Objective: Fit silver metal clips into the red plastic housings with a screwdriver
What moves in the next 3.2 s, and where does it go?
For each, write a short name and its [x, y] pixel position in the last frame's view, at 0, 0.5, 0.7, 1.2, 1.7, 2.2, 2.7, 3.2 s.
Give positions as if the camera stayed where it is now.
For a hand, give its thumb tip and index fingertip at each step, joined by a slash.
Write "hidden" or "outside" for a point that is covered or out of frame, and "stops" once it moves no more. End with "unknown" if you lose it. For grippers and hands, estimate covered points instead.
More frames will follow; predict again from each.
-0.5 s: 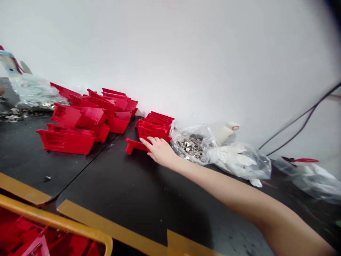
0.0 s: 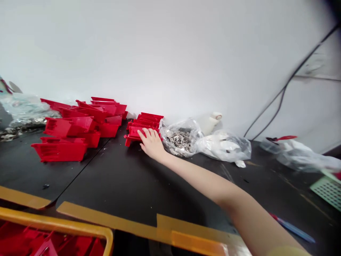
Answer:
stack of red plastic housings: [137, 137] [147, 140] [147, 140] hidden hidden hidden hidden hidden
right hand: [141, 144]/[139, 131] [207, 230]/[197, 211] outside unknown

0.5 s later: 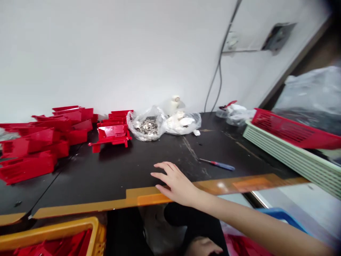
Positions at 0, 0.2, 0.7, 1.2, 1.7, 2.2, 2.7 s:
left hand: outside/[223, 249] outside/[223, 253] outside/[224, 254] outside outside outside outside
right hand: [159, 186]/[152, 176] [202, 210]/[195, 196] outside outside outside unknown

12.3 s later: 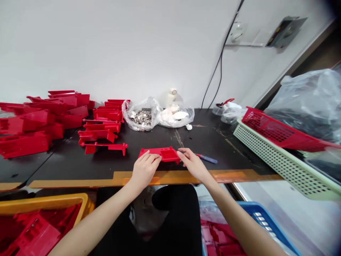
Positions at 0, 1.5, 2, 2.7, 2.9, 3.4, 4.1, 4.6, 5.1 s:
red plastic housing: [160, 154] [140, 149] [144, 155] [150, 156] [150, 156] [150, 159] stops
small silver metal clip: hidden hidden hidden [147, 122] [148, 123] [147, 128] [146, 136] [149, 138] [149, 139]
left hand: [157, 160]/[162, 159] [131, 140]/[136, 133] [140, 137]/[135, 143] [139, 141]/[136, 150] stops
right hand: [179, 152]/[178, 152] [143, 122]/[144, 121] [142, 124]/[144, 123] [147, 121]/[149, 121] [147, 122]/[151, 123] [151, 130]/[152, 131] [147, 133]/[148, 137] [149, 131]/[149, 137] [149, 137]/[149, 137]

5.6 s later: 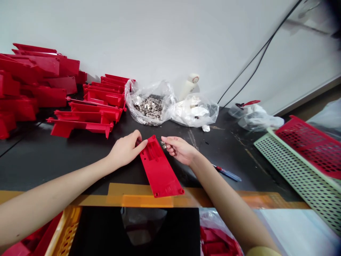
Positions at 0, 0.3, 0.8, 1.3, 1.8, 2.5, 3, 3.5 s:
small silver metal clip: [164, 145] [161, 151] [159, 148] [155, 143] [156, 145] [170, 124] hidden hidden
left hand: [147, 141]/[141, 145] [154, 147]/[152, 144] [156, 148]/[156, 150] [153, 144]/[154, 143] [156, 149]/[154, 145] [147, 142]/[148, 134] [146, 143]/[148, 140] [146, 143]/[148, 142]
right hand: [160, 137]/[169, 145] [156, 144]/[166, 151] [161, 137]/[160, 148] [160, 146]/[155, 145] [162, 146]/[157, 146] [171, 126]/[170, 122] [221, 134]/[221, 135] [238, 139]/[239, 142]

